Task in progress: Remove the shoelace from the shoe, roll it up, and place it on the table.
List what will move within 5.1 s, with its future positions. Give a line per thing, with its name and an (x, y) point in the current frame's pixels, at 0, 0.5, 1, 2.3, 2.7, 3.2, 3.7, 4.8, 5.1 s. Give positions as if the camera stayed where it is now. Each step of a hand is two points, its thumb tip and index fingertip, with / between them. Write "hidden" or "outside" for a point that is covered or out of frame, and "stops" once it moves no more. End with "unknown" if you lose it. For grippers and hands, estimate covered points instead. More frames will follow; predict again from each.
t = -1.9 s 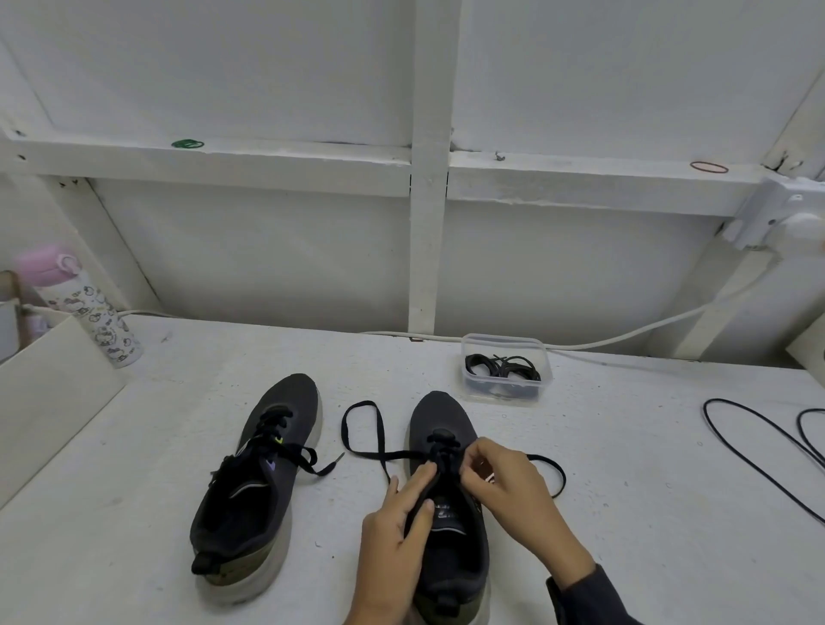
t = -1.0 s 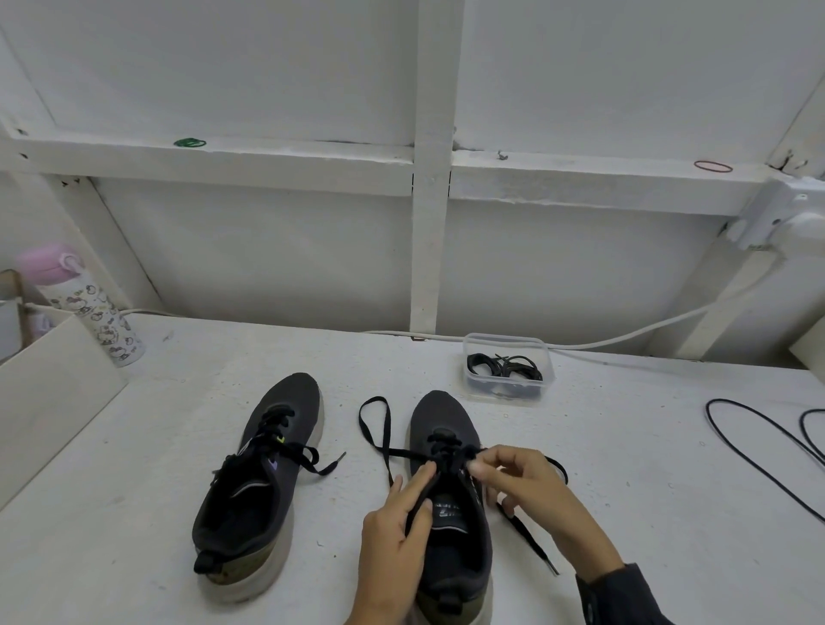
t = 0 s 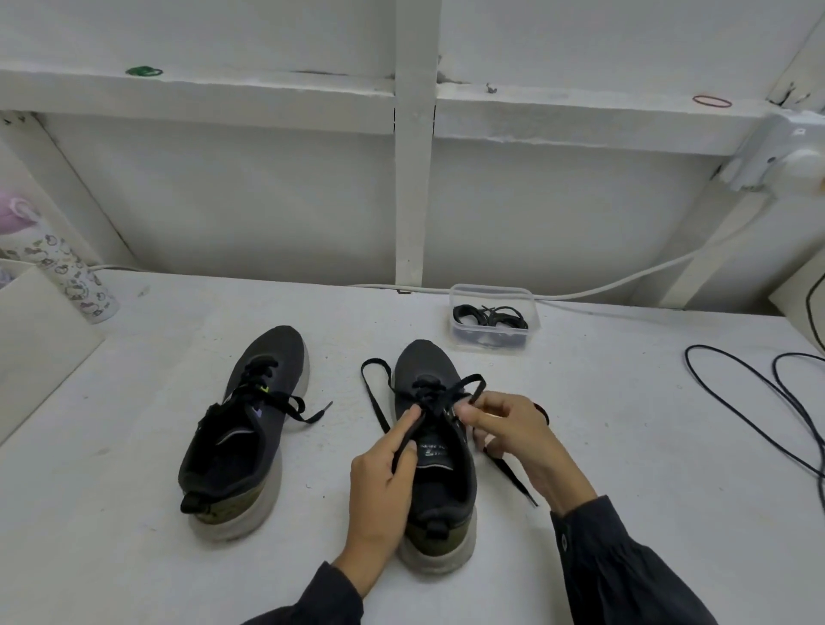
flat black shoelace: (456, 392) (461, 397) (467, 403) (473, 400) stops
left hand: (408, 443)/(416, 402) (406, 441)/(414, 402) (408, 443)/(416, 405) (406, 442)/(412, 404) (407, 443)/(413, 403) (441, 433)/(442, 417) (441, 424)/(441, 420) (448, 412)/(445, 423) (424, 407)/(432, 398)
right hand: (454, 407)/(457, 420) (467, 399)/(469, 415) (473, 392)/(473, 404) (446, 414)/(447, 422) (498, 377)/(496, 387) (446, 410)/(463, 430) (454, 419)/(449, 418) (460, 405)/(459, 421) (488, 391)/(486, 429)

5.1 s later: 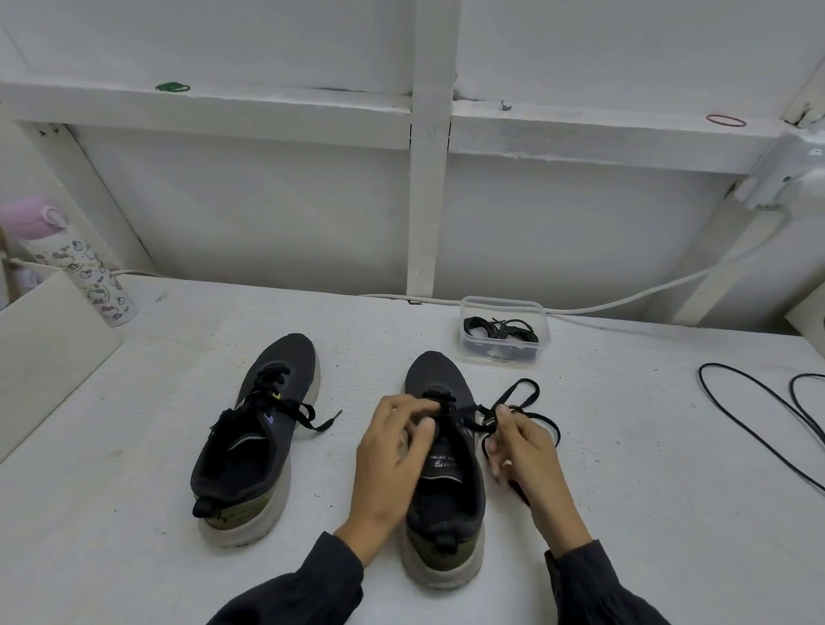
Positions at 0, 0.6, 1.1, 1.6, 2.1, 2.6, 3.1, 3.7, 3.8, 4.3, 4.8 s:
flat black shoelace: (487, 414) (490, 414) (492, 417) (485, 418) (472, 418) (447, 410) (443, 411) (438, 406) stops
left hand: (433, 419)/(442, 410) (432, 428)/(431, 430) (423, 400)/(419, 407) (403, 390)/(405, 400) (407, 389)/(396, 413) (393, 372)/(395, 388) (417, 401)/(413, 417) (390, 371)/(389, 383) (392, 368)/(391, 385) (431, 416)/(433, 428) (391, 373)/(395, 383)
right hand: (498, 404)/(495, 443) (450, 432)/(445, 417) (453, 435)/(452, 417) (454, 439)/(442, 447) (454, 436)/(440, 431) (454, 439)/(443, 425) (452, 431)/(439, 434) (452, 433)/(441, 448) (452, 434)/(439, 446) (453, 436)/(438, 430) (456, 438)/(451, 414)

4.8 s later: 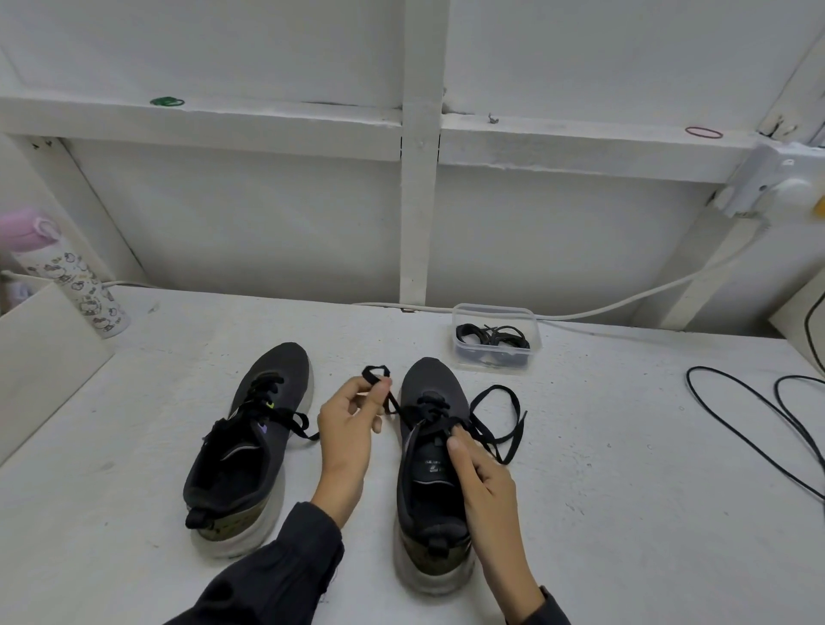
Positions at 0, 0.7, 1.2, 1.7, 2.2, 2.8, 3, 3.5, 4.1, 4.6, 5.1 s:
flat black shoelace: (431, 414) (432, 413) (432, 412) (431, 412) (426, 410) (417, 410) (418, 409) (403, 411) (402, 412) (401, 415) (394, 414)
left hand: (384, 380)/(389, 390) (386, 389)/(389, 401) (422, 420)/(422, 428) (384, 381)/(389, 397) (416, 425)/(420, 425) (403, 419)/(407, 439) (406, 419)/(409, 437) (406, 421)/(412, 432) (404, 419)/(403, 440) (404, 420)/(397, 448) (401, 415)/(397, 442)
right hand: (449, 444)/(444, 420) (450, 441)/(445, 422) (448, 441)/(446, 418) (445, 442)/(448, 421) (430, 440)/(426, 427) (421, 434)/(417, 440) (420, 434)/(418, 438) (419, 435)/(409, 413) (422, 442)/(416, 424) (418, 451)/(426, 434) (410, 446)/(407, 423)

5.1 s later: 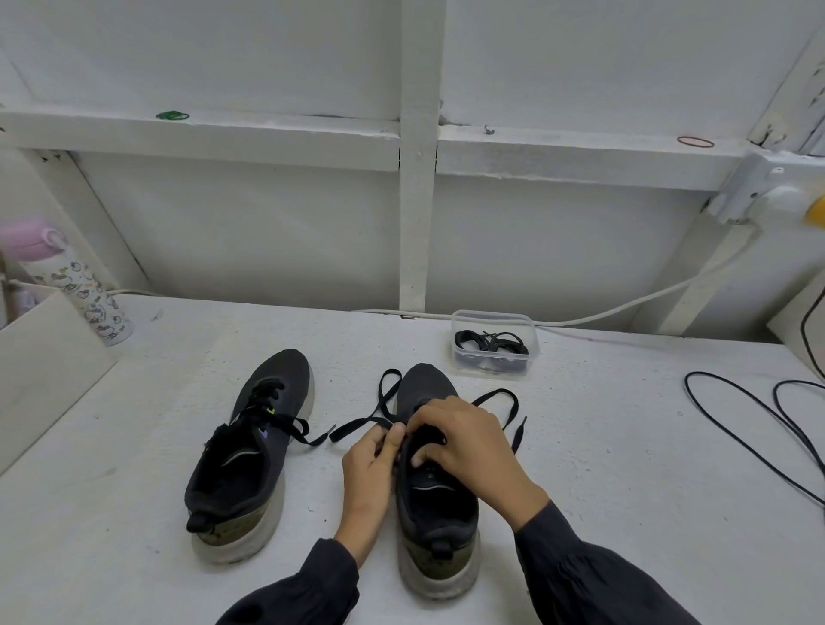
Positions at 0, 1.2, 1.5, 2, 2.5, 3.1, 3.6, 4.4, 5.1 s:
flat black shoelace: (393, 419) (386, 411) (424, 418) (428, 416) (428, 413) (430, 410) (434, 411) (459, 409) (465, 404)
left hand: (400, 420)/(396, 447) (388, 419)/(400, 436) (377, 423)/(382, 452) (418, 439)/(403, 412) (425, 472)/(412, 413) stops
right hand: (409, 451)/(406, 428) (423, 448)/(410, 428) (456, 432)/(455, 429) (441, 434)/(442, 430) (445, 419)/(447, 427) (448, 427)/(449, 427) (449, 421)/(453, 429) (491, 378)/(488, 389) (443, 428)/(456, 440)

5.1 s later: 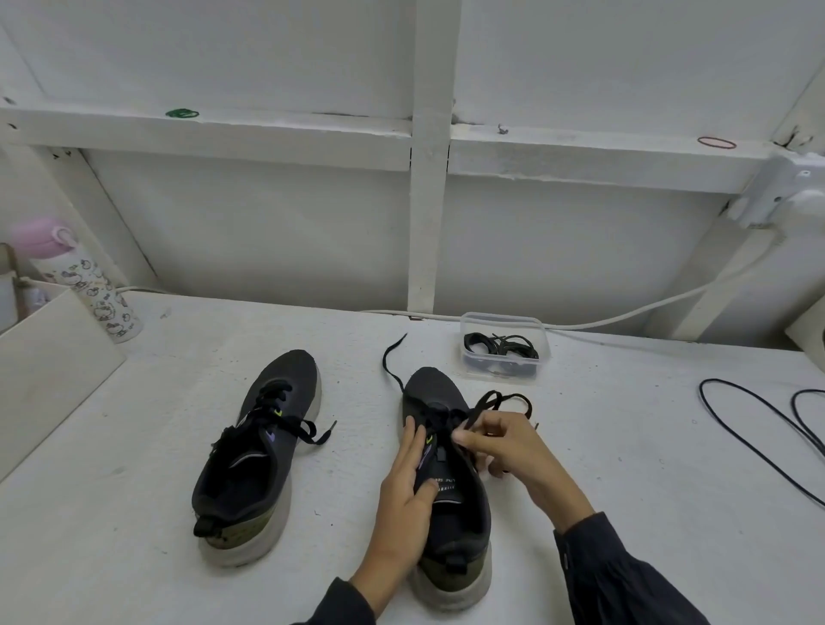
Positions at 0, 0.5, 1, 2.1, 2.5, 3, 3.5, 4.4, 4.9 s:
flat black shoelace: (474, 410) (474, 413) (489, 409) (498, 408) (500, 409) (502, 411) (505, 410) (508, 414) (518, 418)
left hand: (427, 481)/(421, 422) (428, 481)/(420, 422) (429, 480)/(421, 422) (452, 461)/(452, 427) (440, 420)/(447, 418) (458, 421)/(458, 417) (459, 421)/(459, 420) (461, 437)/(457, 447) (424, 430)/(433, 416)
right hand: (452, 433)/(466, 446) (446, 430)/(460, 444) (452, 431)/(463, 443) (454, 432)/(461, 440) (465, 431)/(462, 439) (466, 427)/(463, 439) (469, 421)/(474, 440) (469, 423)/(470, 442) (486, 432)/(502, 460)

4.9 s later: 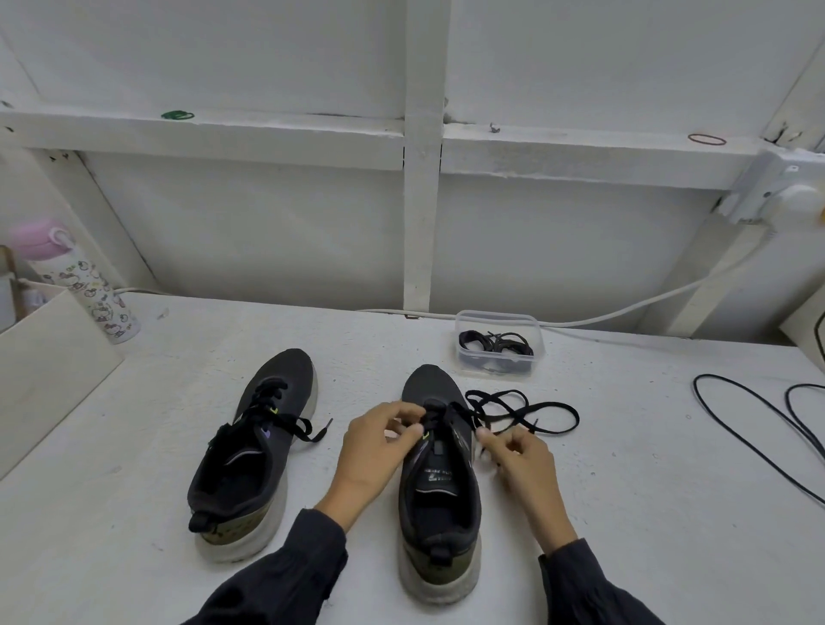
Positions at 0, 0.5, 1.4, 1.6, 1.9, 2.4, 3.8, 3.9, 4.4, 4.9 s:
flat black shoelace: (511, 414) (511, 414) (508, 415) (507, 416) (506, 415) (504, 416) (471, 419) (471, 418) (462, 416) (459, 417)
left hand: (418, 426)/(427, 413) (426, 425)/(424, 429) (416, 395)/(411, 402) (423, 412)/(416, 418) (425, 422)/(408, 431) (412, 396)/(406, 413) (377, 372)/(380, 390) (390, 377)/(390, 400) (378, 368)/(379, 387) (380, 376)/(377, 394)
right hand: (480, 428)/(495, 456) (440, 444)/(449, 413) stops

